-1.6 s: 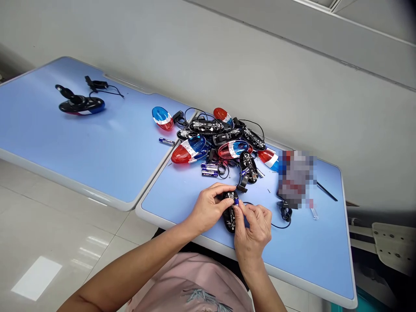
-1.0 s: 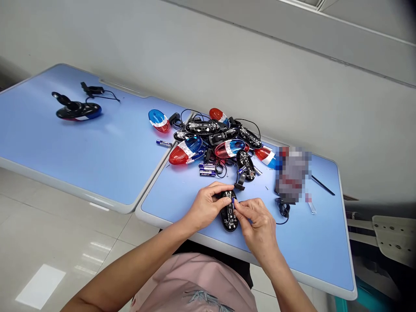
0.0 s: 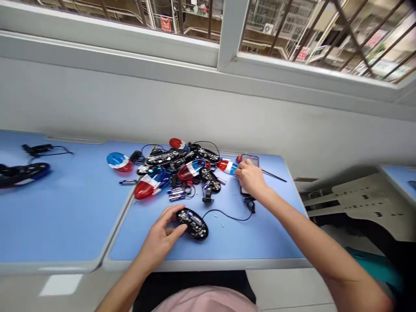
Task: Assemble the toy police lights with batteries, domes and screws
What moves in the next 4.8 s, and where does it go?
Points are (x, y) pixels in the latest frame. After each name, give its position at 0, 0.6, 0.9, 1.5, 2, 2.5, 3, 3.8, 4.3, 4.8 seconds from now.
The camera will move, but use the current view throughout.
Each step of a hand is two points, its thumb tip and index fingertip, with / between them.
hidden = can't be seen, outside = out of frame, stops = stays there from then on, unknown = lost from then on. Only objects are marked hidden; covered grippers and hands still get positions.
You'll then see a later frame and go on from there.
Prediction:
blue and silver AA battery: hidden hidden hidden (226, 210) (207, 229) (201, 226) (197, 226) (191, 224) stops
left hand: (185, 223)/(185, 208) (184, 228)/(183, 209) (186, 231)/(184, 208) (187, 229)/(189, 211) (193, 236)/(190, 216) (193, 235)/(189, 218) (192, 232)/(189, 214) (190, 230)/(187, 213) (188, 228)/(186, 211) (187, 228)/(184, 212)
right hand: (238, 174)/(235, 177) (232, 183)/(229, 182) (223, 182)/(221, 181) (227, 211)/(225, 198) (211, 228)/(217, 224) (208, 226)/(206, 221) (206, 223)/(204, 227) (197, 224)/(193, 221) (195, 225)/(189, 222) (198, 226)/(184, 225)

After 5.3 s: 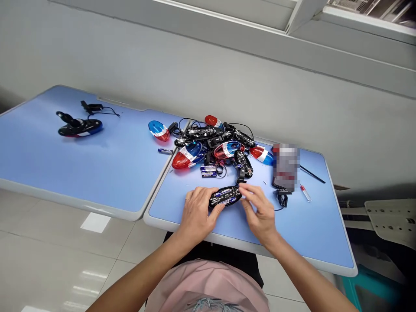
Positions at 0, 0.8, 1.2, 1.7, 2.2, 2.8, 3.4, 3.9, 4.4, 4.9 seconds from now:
black oval toy light base with cable: (226, 197) (230, 197) (228, 198) (227, 196) (228, 200) (232, 198) (232, 198) (232, 198) (235, 200) (250, 201)
blue and silver AA battery: (225, 192) (230, 193) (228, 194) (226, 191) (226, 196) (232, 193) (232, 193) (232, 193) (233, 196) (243, 196)
blue and silver AA battery: (228, 201) (230, 201) (230, 201) (227, 200) (229, 204) (233, 201) (233, 201) (233, 201) (236, 204) (242, 205)
left hand: (222, 201)/(220, 192) (231, 199)/(231, 190) (227, 201)/(233, 188) (222, 208)/(226, 180) (226, 206)/(226, 188) (222, 186)/(227, 181) (234, 171)/(241, 169) (230, 176)/(235, 173) (229, 203)/(231, 192) (238, 190)/(242, 180)
right hand: (245, 198)/(237, 187) (243, 198)/(238, 192) (242, 198)/(238, 193) (244, 197)/(239, 191) (259, 202)/(255, 192) (268, 185)/(268, 186) (271, 182)/(267, 185) (272, 182)/(267, 184) (272, 183)/(266, 185) (264, 200)/(257, 204)

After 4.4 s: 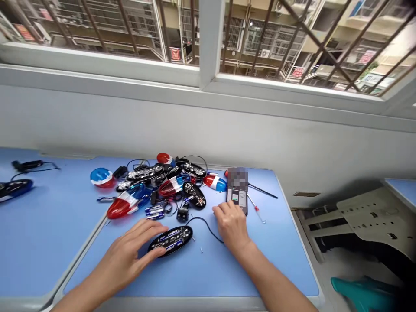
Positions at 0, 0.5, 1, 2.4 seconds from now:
left hand: (163, 247)/(168, 231) (166, 229)/(172, 216) (185, 213)/(207, 212) (201, 217)/(224, 215)
right hand: (218, 209)/(214, 212) (205, 231)/(199, 238) (262, 224)/(257, 220) (258, 229)/(253, 223)

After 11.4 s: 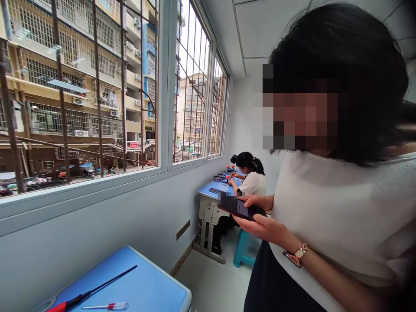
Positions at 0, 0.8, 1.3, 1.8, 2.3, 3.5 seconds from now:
right hand: (247, 226)/(237, 219) (238, 242)/(222, 243) outside outside (168, 258)/(172, 258) (166, 266)/(171, 265)

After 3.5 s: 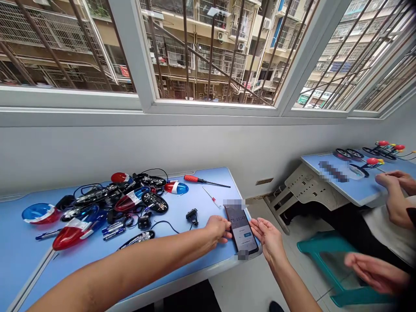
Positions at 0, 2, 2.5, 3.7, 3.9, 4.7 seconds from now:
black oval toy light base with cable: (136, 241) hidden (160, 234) (161, 242) (161, 240) (157, 242)
blue and silver AA battery: hidden hidden (160, 239) (162, 247) (161, 245) (157, 247)
right hand: (256, 218)/(259, 219) (185, 228)/(184, 226) (156, 224)/(153, 228) (157, 226)/(156, 229) (159, 232)/(157, 235) (158, 228)/(153, 231)

